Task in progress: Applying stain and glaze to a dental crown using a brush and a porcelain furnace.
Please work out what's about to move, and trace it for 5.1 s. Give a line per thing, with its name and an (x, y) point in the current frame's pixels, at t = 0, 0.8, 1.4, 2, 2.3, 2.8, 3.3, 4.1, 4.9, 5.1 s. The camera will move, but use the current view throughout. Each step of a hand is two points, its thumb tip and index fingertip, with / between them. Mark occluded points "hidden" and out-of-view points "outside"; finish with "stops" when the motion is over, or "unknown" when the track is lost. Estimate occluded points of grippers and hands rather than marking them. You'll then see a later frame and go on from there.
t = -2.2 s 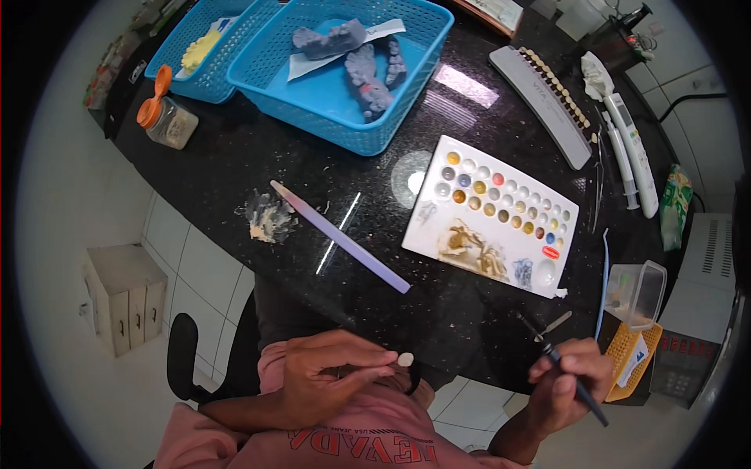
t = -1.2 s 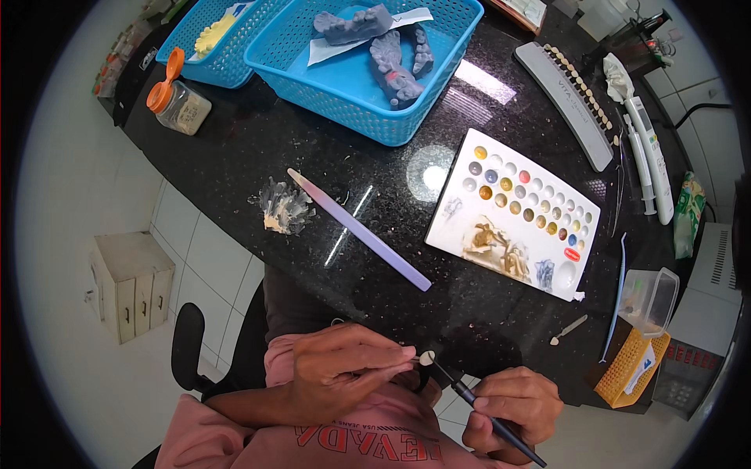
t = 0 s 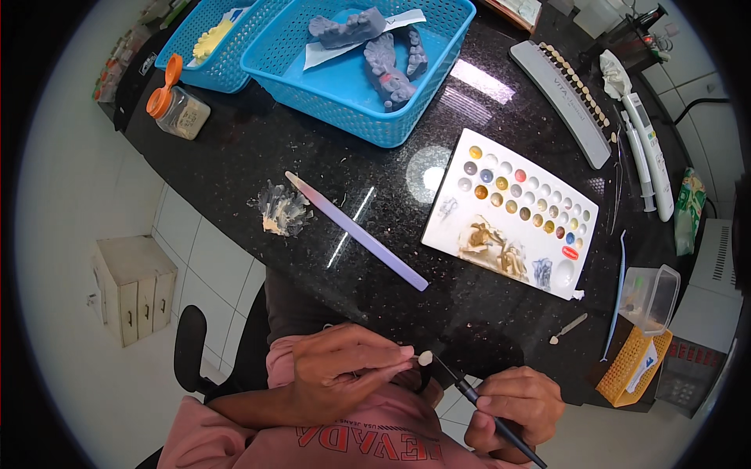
black fine-tipped brush: (490, 414) (490, 410) (505, 402) (494, 409) (493, 409) (488, 411) (515, 413) (519, 416) (605, 356) (598, 351)
white dental crown: (425, 358) (421, 351) (422, 341) (421, 339) (420, 340) (423, 342) (419, 357) (430, 362) (382, 368) (378, 360)
metal locking forceps: (371, 368) (369, 366) (367, 361) (365, 359) (364, 359) (366, 360) (367, 371) (365, 347) (394, 369) (393, 377)
left hand: (403, 365)/(407, 352) (399, 362)/(405, 353) (400, 362)/(408, 348) (401, 362)/(407, 348) (400, 362)/(408, 348) (402, 364)/(409, 347) (401, 362)/(406, 349) (386, 364)/(405, 352) (379, 364)/(398, 348) (387, 361)/(400, 352)
right hand: (475, 404)/(485, 400) (475, 403)/(485, 397) (478, 403)/(499, 391) (465, 393)/(483, 388) (464, 392)/(480, 387) (460, 397)/(475, 391) (484, 399)/(496, 389) (487, 401)/(494, 392) (591, 336)/(601, 326) (579, 321)/(588, 313)

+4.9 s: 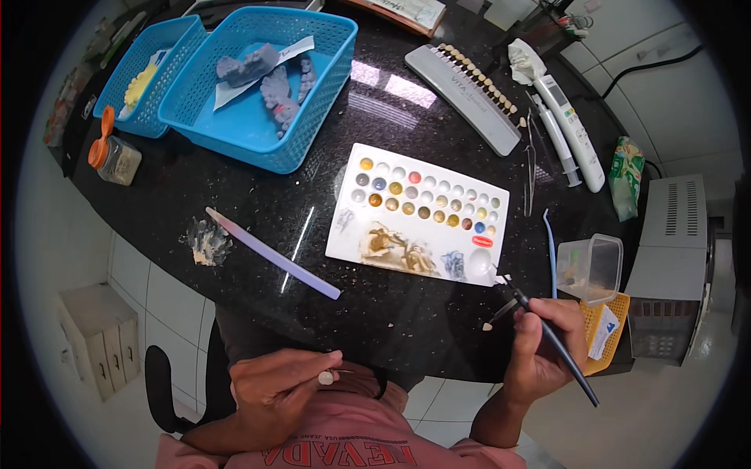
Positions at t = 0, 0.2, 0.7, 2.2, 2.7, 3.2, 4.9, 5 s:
black fine-tipped brush: (548, 333) (539, 329) (543, 320) (449, 396) (447, 398) (447, 394) (438, 399) (440, 399)
white dental crown: (326, 378) (322, 370) (356, 347) (368, 346) (369, 344) (361, 336) (354, 339) (354, 338)
metal locking forceps: (338, 376) (339, 384) (373, 401) (376, 396) (375, 396) (365, 403) (355, 402) (355, 402)
left hand: (324, 374)/(336, 356) (330, 370)/(340, 360) (360, 375)/(361, 360) (369, 381)/(369, 367) (370, 380)/(364, 372) (355, 373)/(365, 364) (348, 368)/(362, 363) (348, 368)/(362, 363)
right hand: (528, 316)/(537, 305) (511, 304)/(519, 295) (523, 300)/(528, 293) (417, 394)/(437, 377) (416, 393)/(434, 378) (415, 389)/(435, 371) (405, 391)/(422, 378) (407, 391)/(422, 378)

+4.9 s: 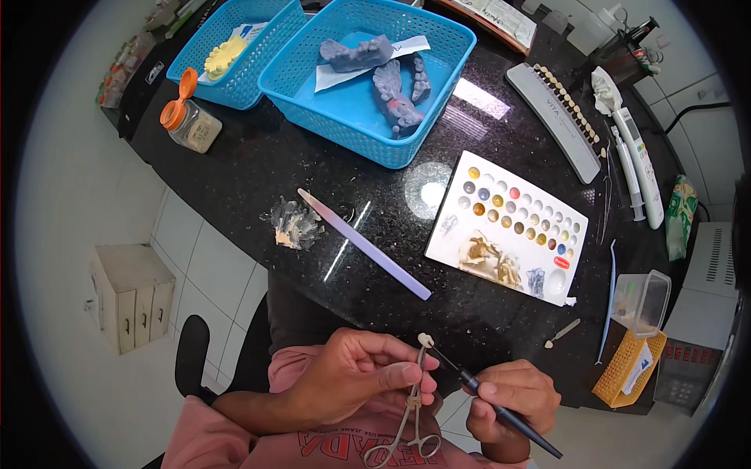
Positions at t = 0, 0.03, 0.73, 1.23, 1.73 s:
black fine-tipped brush: (499, 407) (500, 407) (506, 411) (555, 409) (633, 279)
white dental crown: (425, 340) (425, 340) (427, 349) (409, 351) (376, 333)
metal locking forceps: (413, 402) (413, 402) (424, 400) (412, 395) (354, 354)
left hand: (415, 368)/(427, 365) (415, 368)/(426, 365) (419, 376)/(424, 369) (420, 367)/(429, 363) (367, 358)/(368, 343)
right hand: (470, 396)/(488, 385) (471, 396)/(488, 385) (478, 404)/(495, 393) (538, 418)/(550, 395) (612, 326)/(634, 292)

